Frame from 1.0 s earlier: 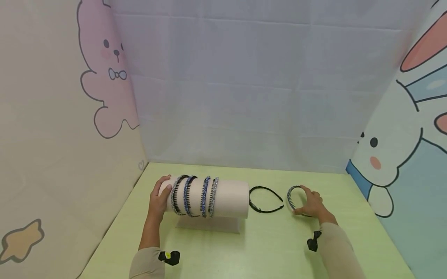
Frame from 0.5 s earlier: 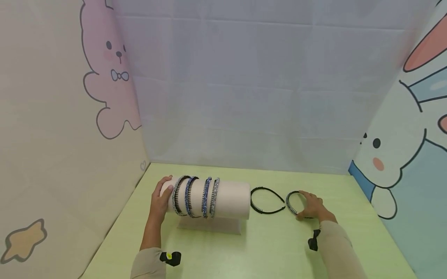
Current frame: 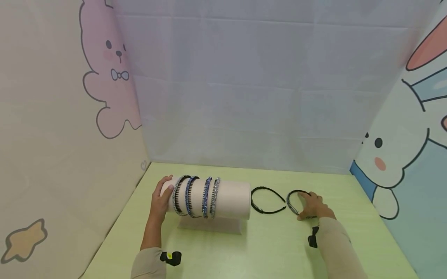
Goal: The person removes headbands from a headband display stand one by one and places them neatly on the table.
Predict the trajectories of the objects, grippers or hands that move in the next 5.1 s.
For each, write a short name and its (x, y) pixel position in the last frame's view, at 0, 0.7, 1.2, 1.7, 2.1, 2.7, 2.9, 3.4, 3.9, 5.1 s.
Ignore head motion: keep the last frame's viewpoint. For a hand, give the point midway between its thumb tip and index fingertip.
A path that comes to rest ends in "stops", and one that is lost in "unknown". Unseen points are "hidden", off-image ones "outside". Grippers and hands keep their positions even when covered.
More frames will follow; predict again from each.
right hand: (298, 206) (299, 202) (291, 197) (279, 194) (272, 192) (259, 189) (255, 188) (244, 184) (238, 180) (214, 190)

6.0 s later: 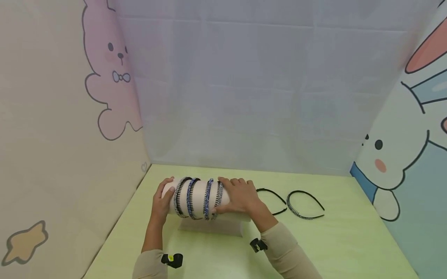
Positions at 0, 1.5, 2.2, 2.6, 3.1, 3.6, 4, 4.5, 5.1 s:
silver rhinestone headband: (219, 198) (233, 200) (239, 200) (239, 201) (245, 201) (250, 201) (253, 202) (258, 204) (262, 208)
right hand: (215, 194) (229, 196) (234, 197) (235, 199) (242, 197) (247, 197) (250, 197) (254, 200) (261, 203)

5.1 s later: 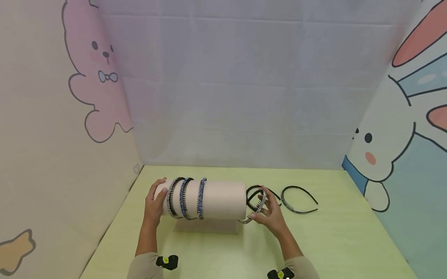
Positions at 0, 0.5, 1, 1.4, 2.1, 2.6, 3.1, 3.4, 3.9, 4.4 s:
silver rhinestone headband: (257, 205) (270, 206) (282, 206) (296, 207) (306, 212) (311, 209) (319, 207) (320, 207) (326, 205) (330, 203)
right hand: (255, 200) (270, 199) (284, 198) (297, 201) (308, 205) (312, 202) (323, 200) (325, 199) (326, 198) (327, 196)

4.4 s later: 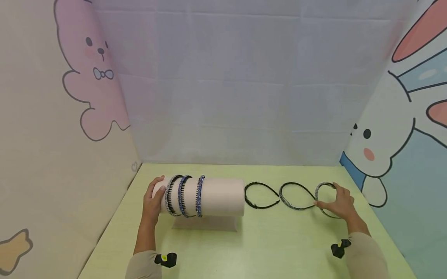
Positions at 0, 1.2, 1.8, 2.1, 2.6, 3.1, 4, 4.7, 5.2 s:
silver rhinestone headband: (328, 200) (331, 206) (338, 204) (340, 202) (334, 196) stops
right hand: (325, 193) (325, 204) (326, 204) (326, 205) (323, 204) (323, 205) (307, 202) (292, 195) (280, 194)

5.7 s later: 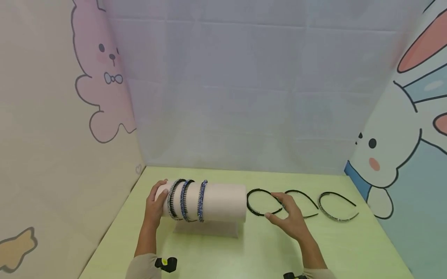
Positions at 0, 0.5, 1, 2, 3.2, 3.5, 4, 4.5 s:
blue rhinestone headband: (201, 201) (201, 201) (201, 201) (201, 201) (201, 200) (202, 200) (206, 200) (211, 200)
right hand: (269, 204) (254, 205) (238, 201) (208, 192) (197, 192) (199, 194) (201, 196) (207, 196)

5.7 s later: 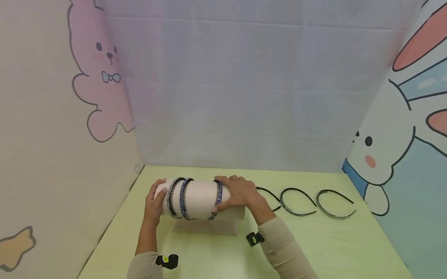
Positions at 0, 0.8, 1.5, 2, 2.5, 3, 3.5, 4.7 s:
blue rhinestone headband: (218, 199) (225, 200) (232, 199) (234, 200) (238, 200) (240, 200) (243, 200) (252, 205)
right hand: (214, 193) (220, 193) (227, 194) (229, 197) (233, 195) (234, 196) (238, 196) (248, 201)

